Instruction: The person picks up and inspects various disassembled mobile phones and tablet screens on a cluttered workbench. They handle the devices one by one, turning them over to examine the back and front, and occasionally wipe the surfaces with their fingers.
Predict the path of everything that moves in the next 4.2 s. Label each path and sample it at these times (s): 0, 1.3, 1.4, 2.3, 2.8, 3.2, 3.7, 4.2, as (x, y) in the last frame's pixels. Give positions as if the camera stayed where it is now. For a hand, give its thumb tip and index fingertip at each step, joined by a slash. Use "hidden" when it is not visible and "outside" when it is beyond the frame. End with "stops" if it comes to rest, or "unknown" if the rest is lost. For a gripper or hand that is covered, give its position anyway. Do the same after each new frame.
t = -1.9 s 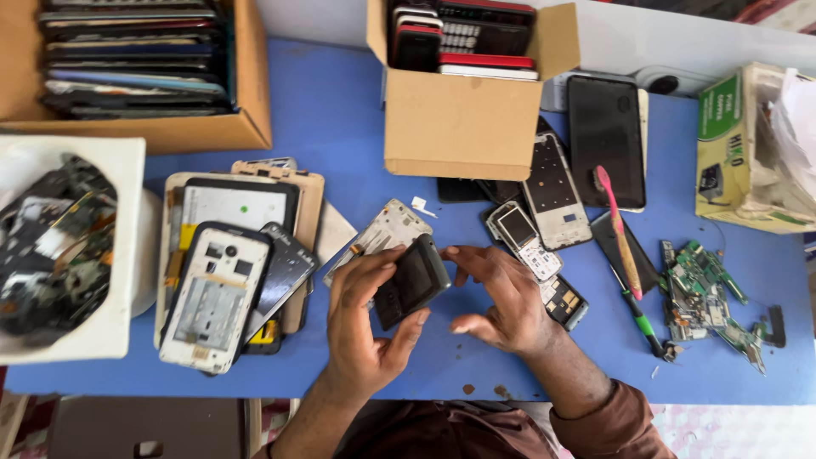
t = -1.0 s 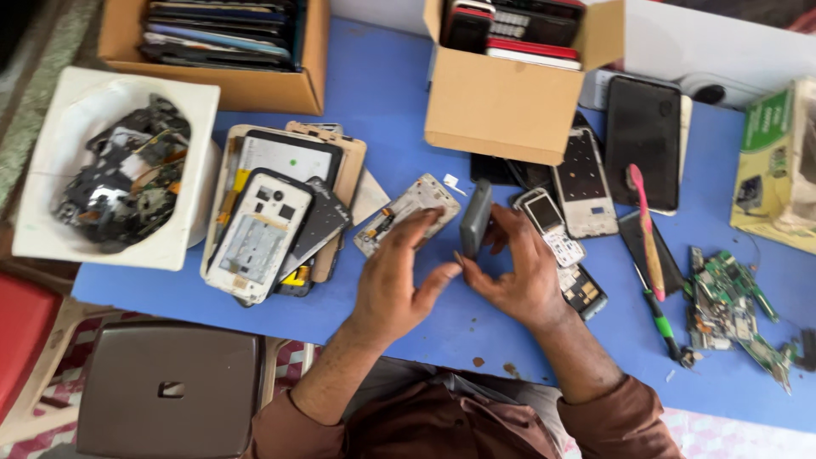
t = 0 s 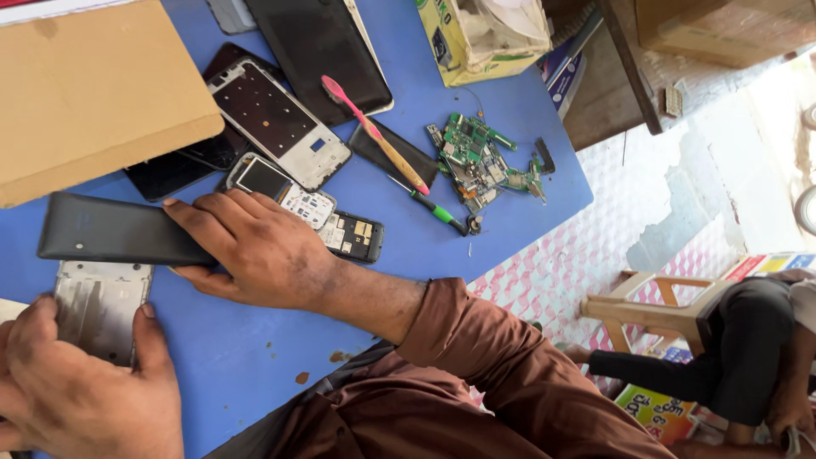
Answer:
small dark grey phone: (127, 231) (140, 232) (138, 233) (85, 276) (59, 288) stops
left hand: (138, 340)/(67, 333) (156, 324)/(68, 329) (156, 323)/(72, 328) (169, 329)/(60, 342) outside outside outside outside
right hand: (185, 275)/(168, 200) (181, 271)/(181, 210) (179, 272)/(180, 211) (161, 277)/(145, 234) (176, 285)/(140, 247) (172, 305)/(121, 276) (157, 337)/(103, 313) (159, 336)/(107, 312)

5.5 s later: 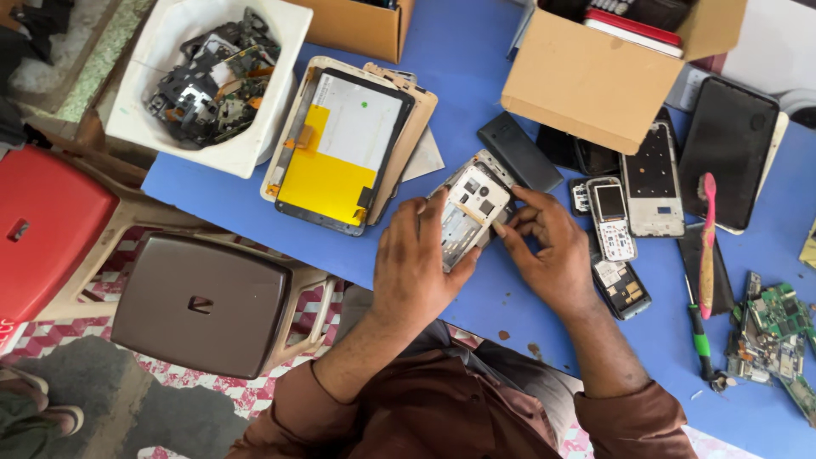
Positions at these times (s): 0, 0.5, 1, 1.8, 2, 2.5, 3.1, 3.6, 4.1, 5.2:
stack of white and black phone frames: (469, 213) (461, 216) (465, 210) (502, 193) stops
tablet screen with yellow and white backing: (343, 150) (343, 150) (343, 150) (343, 150) (343, 149) (303, 130) (467, 225) (507, 206) (440, 189) (457, 216)
left hand: (474, 253)/(441, 189) (476, 252)/(433, 191) (467, 250)/(437, 189) (376, 249)/(358, 195) (358, 239)/(355, 200) (225, 200)/(216, 160) (380, 191)/(395, 195) (447, 246)/(433, 169) (409, 234)/(458, 129) (397, 203)/(488, 164)
right hand: (500, 227)/(515, 187) (504, 228)/(512, 194) (511, 226)/(517, 194) (521, 213)/(523, 202) (521, 215)/(521, 203) (520, 214)/(521, 201) (547, 228)/(517, 218) (525, 242)/(530, 236) (479, 272)/(478, 240) (765, 211)/(811, 208)

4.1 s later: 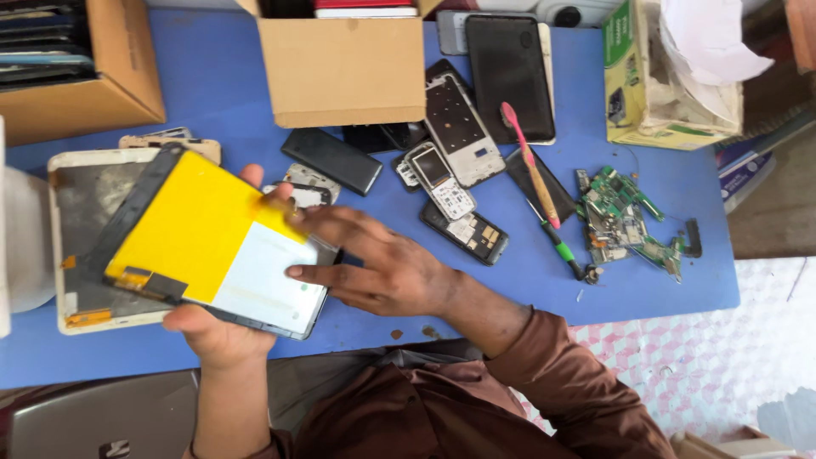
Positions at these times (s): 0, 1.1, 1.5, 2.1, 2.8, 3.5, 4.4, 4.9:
tablet screen with yellow and white backing: (223, 242) (265, 256) (251, 247) (246, 233) (260, 233) (262, 238) (267, 235) (260, 234)
left hand: (170, 321)/(216, 172) (183, 279)/(282, 185) (164, 269)/(260, 188) (159, 267)/(249, 196) (169, 265)/(237, 190) (170, 274)/(238, 187) (178, 268)/(237, 182) (173, 266)/(235, 181)
right hand: (332, 289)/(300, 267) (569, 104)/(600, 86) (558, 119)/(586, 92) (537, 117)/(556, 87) (511, 121)/(555, 103) (499, 126)/(560, 94) (485, 130)/(557, 95) (490, 136)/(571, 83)

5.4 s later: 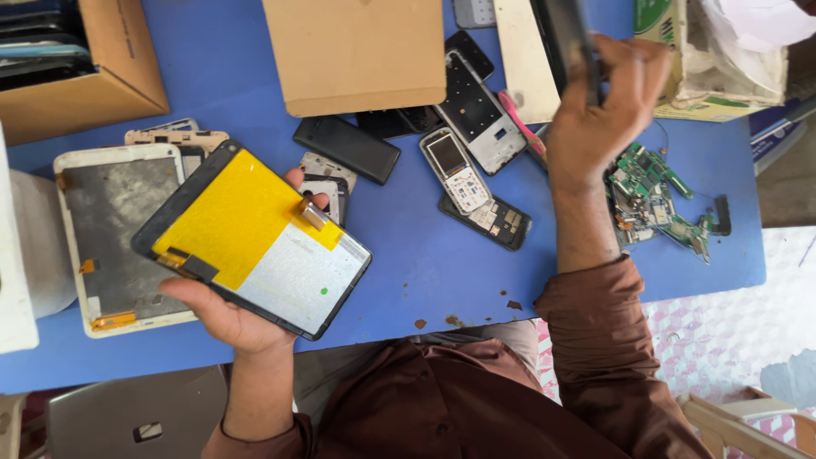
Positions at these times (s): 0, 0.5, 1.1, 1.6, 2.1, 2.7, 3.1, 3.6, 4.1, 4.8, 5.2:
tablet screen with yellow and white backing: (255, 238) (225, 231) (191, 239) (256, 220) (271, 239) (324, 261) (302, 262) hidden hidden hidden hidden
black tablet back cover: (567, 45) (286, 250) (265, 256) (284, 246) (292, 245) (314, 263) (294, 266) (235, 259) (259, 256) (285, 267) (283, 264)
left hand: (158, 289)/(218, 181) (206, 300)/(288, 185) (230, 336)/(260, 179) (286, 345)/(300, 201) (340, 346)/(298, 209) (387, 314)/(286, 223) (350, 324)/(273, 216) (149, 302)/(207, 198) (125, 307)/(203, 187) (167, 284)/(281, 192) (167, 267)/(290, 202)
right hand: (578, 39)/(600, 29) (373, 282)/(355, 281) (338, 328)/(306, 297) (342, 324)/(313, 288) (356, 313)/(325, 292) (345, 313)/(338, 276) (343, 316)/(334, 223) (373, 310)/(361, 203) (381, 297)/(381, 224) (354, 283)/(363, 255) (374, 307)/(359, 253)

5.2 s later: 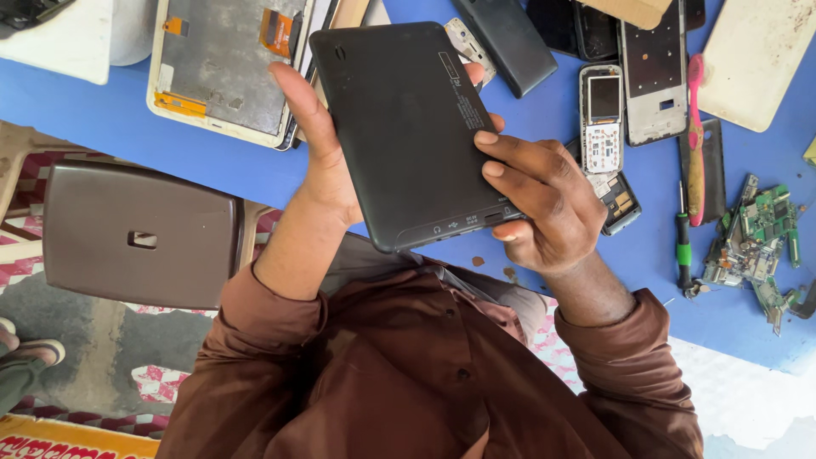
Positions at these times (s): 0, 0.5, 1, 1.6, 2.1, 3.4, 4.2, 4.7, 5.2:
tablet screen with yellow and white backing: hidden hidden hidden hidden hidden (431, 141) (474, 199) (506, 189) (497, 184)
black tablet back cover: (414, 135) (416, 137) (413, 135) (415, 136) (421, 137) (431, 173) (441, 264) (481, 268) (470, 253)
left hand: (269, 73)/(438, 70) (277, 73)/(435, 64) (273, 63)/(432, 72) (297, 57)/(448, 65) (357, 73)/(456, 67) (306, 143)/(324, 108) (393, 280)/(398, 228) (451, 296)/(453, 239) (447, 277)/(441, 221)
right hand: (492, 235)/(493, 168) (496, 218)/(502, 164) (487, 232)/(496, 170) (472, 216)/(502, 181) (476, 208)/(506, 178) (545, 175)/(547, 154) (517, 149)/(545, 127) (504, 156)/(543, 112) (547, 126)/(548, 112)

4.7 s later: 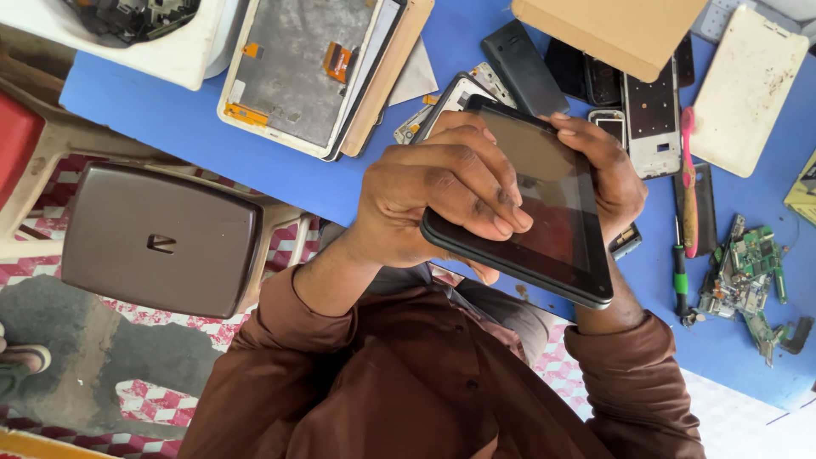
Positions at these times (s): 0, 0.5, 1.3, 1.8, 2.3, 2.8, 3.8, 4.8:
tablet screen with yellow and white backing: (535, 200) (526, 196) (497, 133) (519, 123) (521, 128) (517, 124) hidden (650, 218)
black tablet back cover: (510, 269) (500, 256) (508, 184) hidden hidden hidden (574, 142) hidden
left hand: (490, 286)/(496, 235) (487, 269)/(485, 220) (422, 142)/(413, 38) (477, 181)/(466, 148) (475, 181)/(464, 158) (461, 157)/(447, 130) (465, 174)/(468, 143) (542, 239)/(573, 230)
right hand: (529, 174)/(565, 138) (568, 150)/(569, 138) (564, 156)/(584, 147) (576, 154)/(585, 149) (517, 199)/(552, 164) (531, 185)/(594, 149) (694, 162)/(663, 128) outside/(757, 203)

